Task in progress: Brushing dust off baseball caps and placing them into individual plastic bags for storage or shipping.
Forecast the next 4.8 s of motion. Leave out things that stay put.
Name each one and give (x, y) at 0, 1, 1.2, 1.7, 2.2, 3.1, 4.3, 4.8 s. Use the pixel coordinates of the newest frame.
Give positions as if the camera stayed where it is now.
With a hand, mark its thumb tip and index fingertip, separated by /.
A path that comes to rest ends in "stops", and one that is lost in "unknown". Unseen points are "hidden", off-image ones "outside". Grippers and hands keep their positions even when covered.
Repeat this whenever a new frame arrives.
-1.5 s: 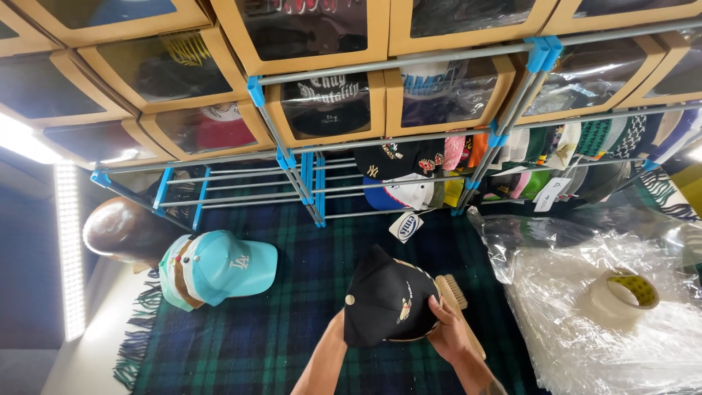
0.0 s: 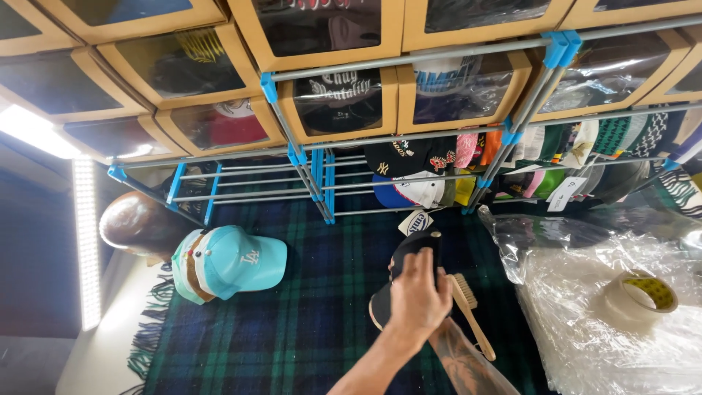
black teddy bear cap with plaid under-brim: (404, 274) (398, 266) (399, 270) (377, 269) (389, 269) (387, 274) (390, 274) (399, 287)
left hand: (444, 269)/(432, 251) (383, 312)/(377, 293) (389, 315)/(380, 296) (395, 286)/(403, 301) (352, 277)/(374, 272) (352, 275)/(375, 263) (355, 275)/(346, 268) (356, 259)/(352, 247)
right hand: (430, 250)/(412, 256) (429, 279)/(434, 283) (425, 289)/(430, 292) (397, 303)/(388, 289) (383, 321)/(366, 306) (428, 284)/(417, 271) (439, 286)/(422, 275) (438, 293)/(428, 282)

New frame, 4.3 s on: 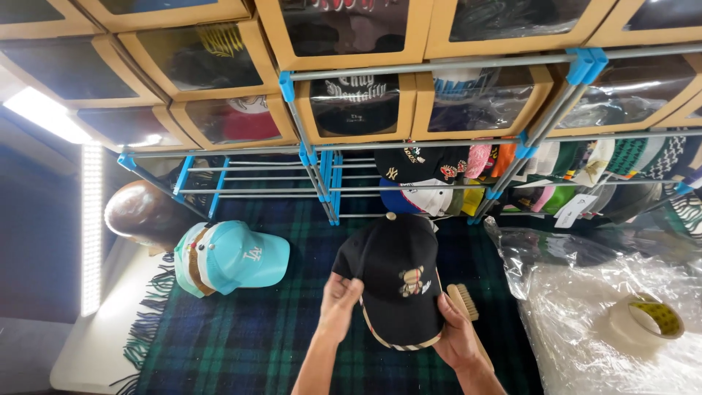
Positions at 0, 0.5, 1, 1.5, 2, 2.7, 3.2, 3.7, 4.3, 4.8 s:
black teddy bear cap with plaid under-brim: (393, 280) (401, 294) (381, 300) (382, 294) (382, 287) (376, 237) (391, 169) (406, 167) (401, 169) (413, 168)
left hand: (358, 279)/(349, 272) (360, 263)/(357, 250) (342, 306)/(340, 287) (323, 275)/(344, 269) (336, 278)/(341, 275) (340, 260)/(325, 237) (353, 168)/(345, 159) (371, 156)/(372, 158) (374, 161)/(373, 168) (385, 153)/(379, 155)
right hand: (441, 296)/(425, 283) (439, 302)/(430, 290) (418, 310)/(418, 289) (427, 294)/(418, 297) (431, 298)/(430, 297) (415, 244)/(413, 230) (436, 166)/(440, 154) (452, 151)/(452, 150) (434, 148)/(461, 136) (455, 154)/(475, 143)

